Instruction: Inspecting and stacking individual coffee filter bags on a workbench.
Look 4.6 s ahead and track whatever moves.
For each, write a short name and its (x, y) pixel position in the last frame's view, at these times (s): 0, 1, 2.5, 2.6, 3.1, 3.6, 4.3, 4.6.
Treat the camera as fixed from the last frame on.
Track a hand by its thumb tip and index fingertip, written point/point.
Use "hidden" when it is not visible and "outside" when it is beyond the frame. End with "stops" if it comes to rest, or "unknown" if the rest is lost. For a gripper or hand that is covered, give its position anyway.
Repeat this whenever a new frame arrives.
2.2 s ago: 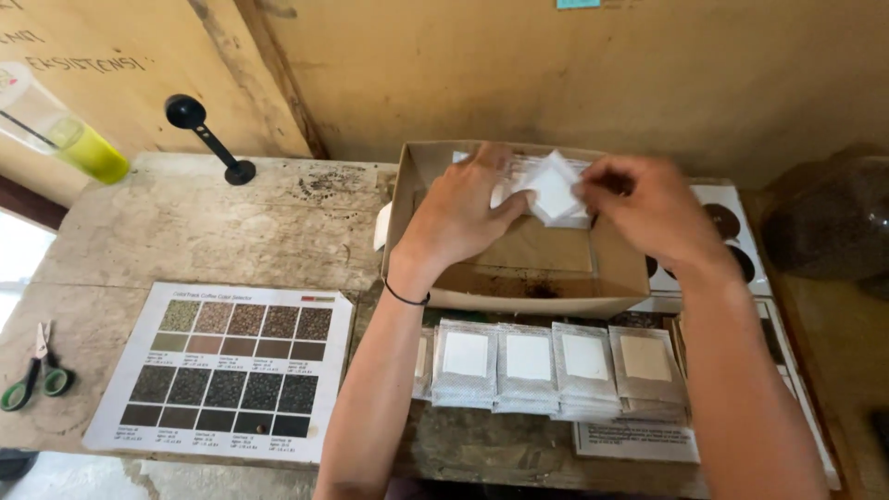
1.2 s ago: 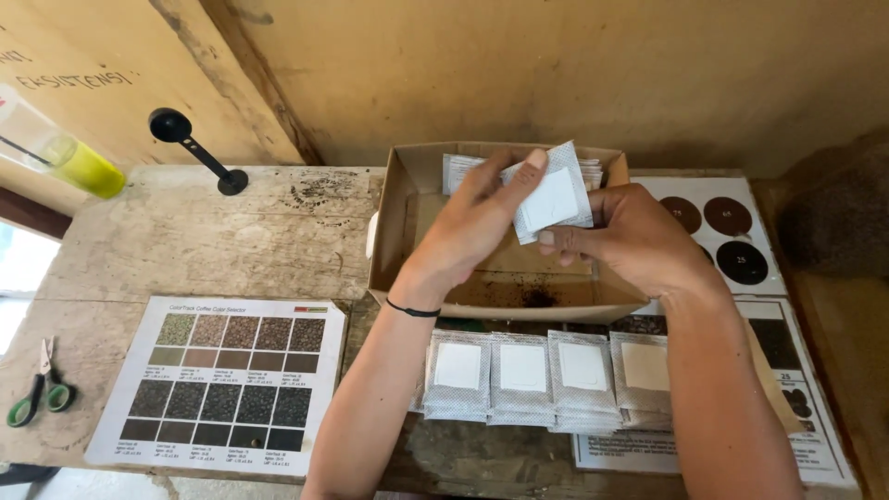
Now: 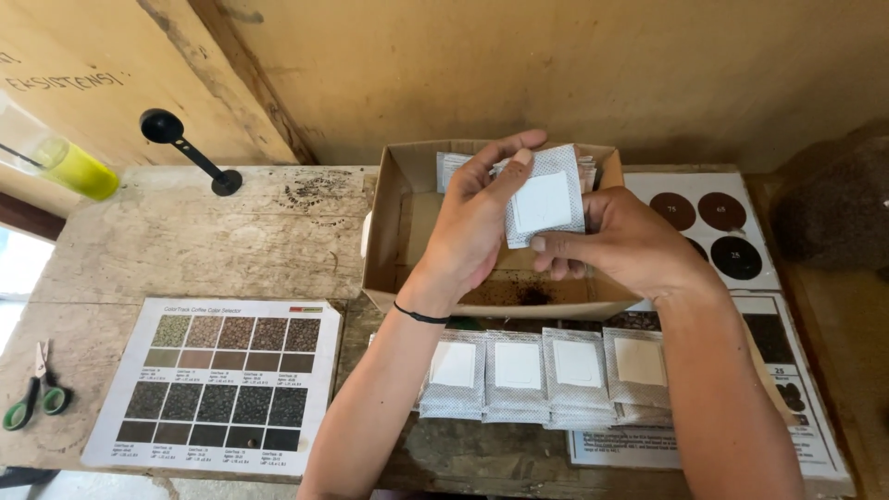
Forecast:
white coffee filter bag: (543, 199) (541, 198) (540, 205) (544, 216) (551, 223) (552, 230) (502, 250) (405, 325)
left hand: (523, 156)/(539, 137) (518, 178)/(525, 150) (526, 225)/(523, 200) (532, 248)/(534, 215) (554, 254)/(562, 222) (561, 247)/(533, 248) (491, 252)/(425, 265) (392, 333)/(370, 337)
right hand: (527, 247)/(536, 255) (561, 242)/(547, 232) (587, 197)/(574, 205) (580, 195)/(570, 208) (585, 180)/(576, 205) (569, 203)/(568, 206) (524, 244)/(538, 231) (432, 320)/(435, 294)

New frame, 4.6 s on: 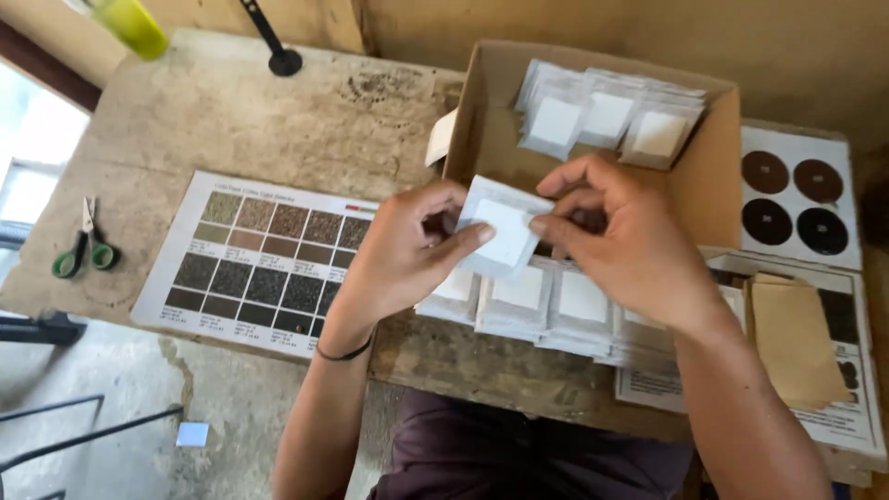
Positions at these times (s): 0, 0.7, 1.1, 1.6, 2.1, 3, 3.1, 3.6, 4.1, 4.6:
white coffee filter bag: (499, 229) (453, 279) (448, 278) (452, 275) (468, 282) (483, 274) stops
white coffee filter bag: (553, 124) (553, 124) (553, 124) (553, 124) (553, 124) (553, 124) (553, 124) (588, 126) (666, 132) (690, 134)
left hand: (492, 231)/(468, 232) (444, 278)/(422, 265) (438, 293)/(434, 275) (441, 293)/(446, 279) (482, 279)/(476, 284) (555, 118)/(605, 81) (573, 120)/(595, 90) (579, 116)/(585, 102) (668, 83)/(683, 77) (698, 122)/(676, 120)
right hand: (536, 225)/(541, 199) (495, 269)/(495, 265) (465, 330)/(455, 305) (462, 316)/(462, 311) (495, 314)/(506, 297) (761, 101)/(735, 108) (729, 113)/(721, 112) (725, 168)/(708, 152) (718, 132)/(712, 117) (735, 122)/(721, 108)

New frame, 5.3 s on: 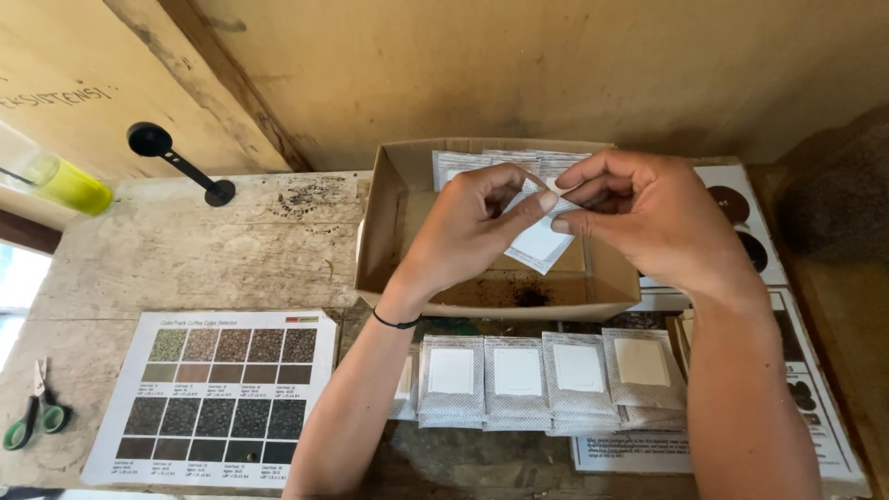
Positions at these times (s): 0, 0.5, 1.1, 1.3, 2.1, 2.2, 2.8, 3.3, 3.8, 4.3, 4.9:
white coffee filter bag: (540, 231) (539, 231) (540, 225) (542, 225) (536, 227) (537, 226) (539, 232) (535, 237) (535, 232) (532, 209) (540, 201)
left hand: (555, 198)/(546, 215) (548, 195)/(545, 215) (527, 175)/(498, 216) (537, 178)/(542, 210) (531, 188)/(529, 205) (533, 186)/(527, 204) (544, 188)/(529, 212) (553, 209)/(552, 209) (543, 190)/(537, 211) (501, 164)/(489, 204) (507, 165)/(514, 195)
right hand: (556, 228)/(555, 191) (556, 211)/(551, 193) (555, 209)/(554, 184) (557, 208)/(552, 183) (558, 190)/(563, 173) (561, 181)/(562, 170) (549, 195)/(552, 202) (553, 200)/(549, 203) (547, 196)/(554, 210) (547, 208)/(562, 204) (554, 210)/(550, 194)

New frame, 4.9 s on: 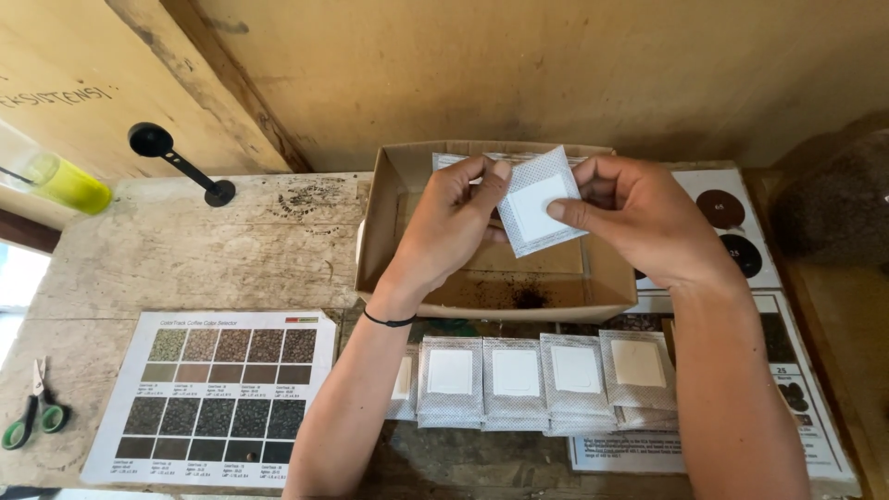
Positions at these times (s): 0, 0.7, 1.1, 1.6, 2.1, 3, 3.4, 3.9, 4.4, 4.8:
white coffee filter bag: (539, 203) (528, 198) (525, 189) (539, 193) (489, 246) (384, 377) (383, 379) (382, 379) (396, 382) (396, 382)
left hand: (507, 167)/(514, 197) (531, 199)/(522, 173) (526, 193)/(513, 167) (519, 184)/(483, 208) (454, 267)/(436, 223) (347, 393)/(340, 378) (347, 396)/(343, 382) (365, 406)/(362, 389) (452, 284)/(454, 273) (506, 322)/(511, 309)
right hand: (553, 212)/(549, 196) (563, 214)/(557, 178) (567, 217)/(564, 178) (559, 208)/(549, 196) (515, 255)/(518, 244) (385, 353)/(392, 349) (390, 421)/(391, 399) (383, 423)/(397, 405) (477, 318)/(483, 310) (554, 329)/(563, 319)

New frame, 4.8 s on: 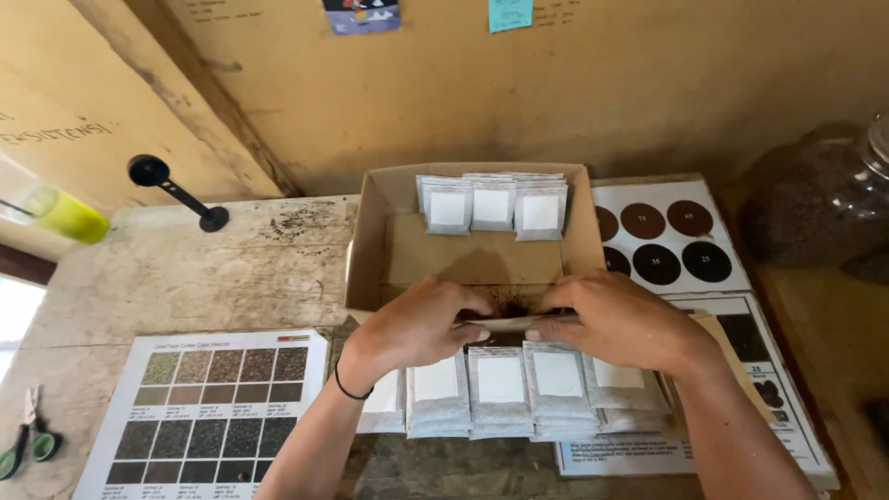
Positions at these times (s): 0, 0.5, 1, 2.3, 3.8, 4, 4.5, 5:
white coffee filter bag: (539, 214) (539, 214) (537, 221) (511, 226) (514, 251) (516, 249) (514, 244) (516, 233)
left hand: (485, 329)/(491, 317) (495, 335)/(500, 321) (495, 301)/(495, 289) (476, 234)/(462, 236) (500, 215)/(503, 229) (501, 213)/(505, 226) (502, 218)/(504, 218) (509, 236)/(476, 248)
right hand: (529, 333)/(540, 325) (553, 291)/(536, 278) (539, 208)/(544, 206) (537, 237)/(528, 196) (519, 221)/(522, 235) (519, 228)/(524, 237) (516, 239)/(519, 227) (516, 250)/(517, 209)

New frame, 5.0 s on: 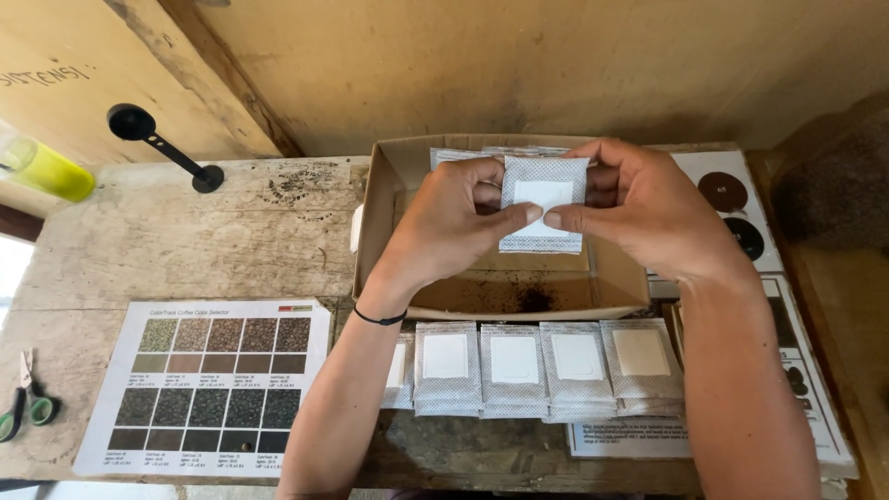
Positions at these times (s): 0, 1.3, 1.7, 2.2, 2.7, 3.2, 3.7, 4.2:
white coffee filter bag: (543, 204) (538, 212) (541, 215) (540, 198) (546, 184) (547, 183) (544, 176) (545, 207)
left hand: (540, 208)/(503, 221) (524, 168)/(478, 211) (521, 164)/(477, 206) (525, 168)/(493, 207) (519, 189)/(517, 210) (524, 188)/(530, 199) (533, 200)/(535, 184) (537, 179)/(535, 187)
right hand: (547, 223)/(549, 177) (567, 168)/(548, 182) (556, 175)/(543, 182) (544, 214)/(546, 177) (553, 193)/(562, 180) (550, 194)/(558, 177) (548, 212)/(547, 168) (550, 214)/(549, 193)

